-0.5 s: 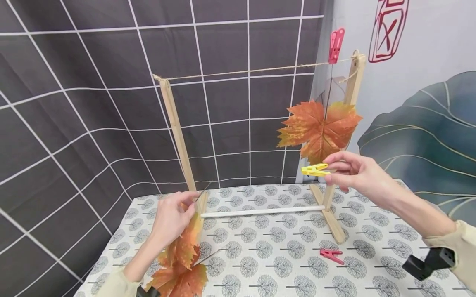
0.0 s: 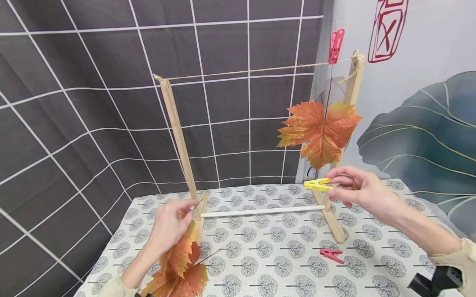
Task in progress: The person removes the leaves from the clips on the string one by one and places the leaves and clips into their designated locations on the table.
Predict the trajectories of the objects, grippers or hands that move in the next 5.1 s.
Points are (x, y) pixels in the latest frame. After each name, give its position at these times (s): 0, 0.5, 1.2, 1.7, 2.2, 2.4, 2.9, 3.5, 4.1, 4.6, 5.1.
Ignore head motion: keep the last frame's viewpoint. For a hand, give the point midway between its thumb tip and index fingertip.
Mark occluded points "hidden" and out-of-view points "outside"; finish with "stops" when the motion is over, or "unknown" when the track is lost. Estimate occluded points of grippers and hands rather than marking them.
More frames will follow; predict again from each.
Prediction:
yellow clothespin: (318, 184) (320, 198) (323, 211) (325, 223) (326, 237) (326, 242) (327, 252) (329, 257) (329, 260) (329, 263) (327, 263)
orange maple leaf: (181, 251) (175, 258) (172, 265) (170, 268) (169, 270) (168, 272) (170, 277) stops
left hand: (197, 208) (195, 214) (194, 219) (193, 221) (194, 225) (195, 228) (197, 233) (200, 241) (202, 246) (205, 250) (207, 255)
right hand: (332, 187) (334, 200) (338, 213) (340, 226) (339, 240) (338, 245) (339, 256) (339, 263) (340, 266) stops

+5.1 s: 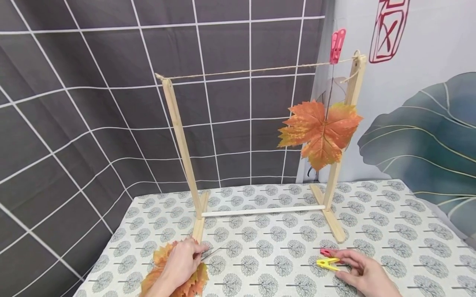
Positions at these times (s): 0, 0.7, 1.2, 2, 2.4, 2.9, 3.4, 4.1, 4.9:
left hand: (207, 254) (206, 261) (206, 257) (209, 236) (215, 229) (228, 213) (243, 198) (252, 181) (267, 152)
right hand: (338, 269) (337, 269) (336, 267) (339, 243) (342, 221) (346, 195) (355, 172) (366, 143) (365, 109)

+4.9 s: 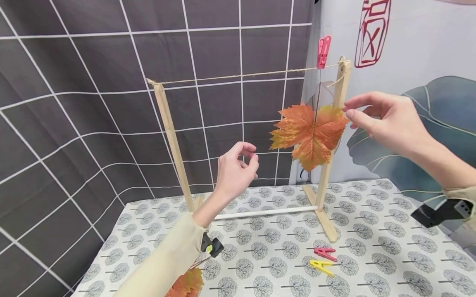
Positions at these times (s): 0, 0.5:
left hand: (259, 155) (271, 139)
right hand: (352, 111) (351, 94)

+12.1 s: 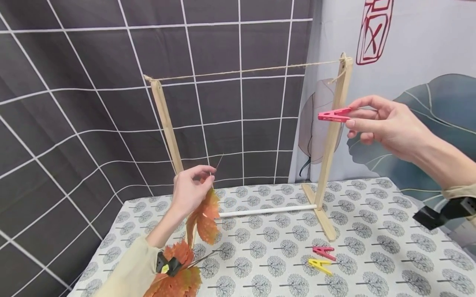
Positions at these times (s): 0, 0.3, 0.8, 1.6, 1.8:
orange maple leaf: (206, 217) (201, 222) (192, 236) (180, 249) (178, 251)
red clothespin: (335, 116) (334, 124) (334, 136) (330, 158) (331, 166)
left hand: (216, 175) (213, 180) (208, 188) (201, 200) (200, 203)
right hand: (354, 117) (352, 126) (352, 137) (348, 161) (349, 168)

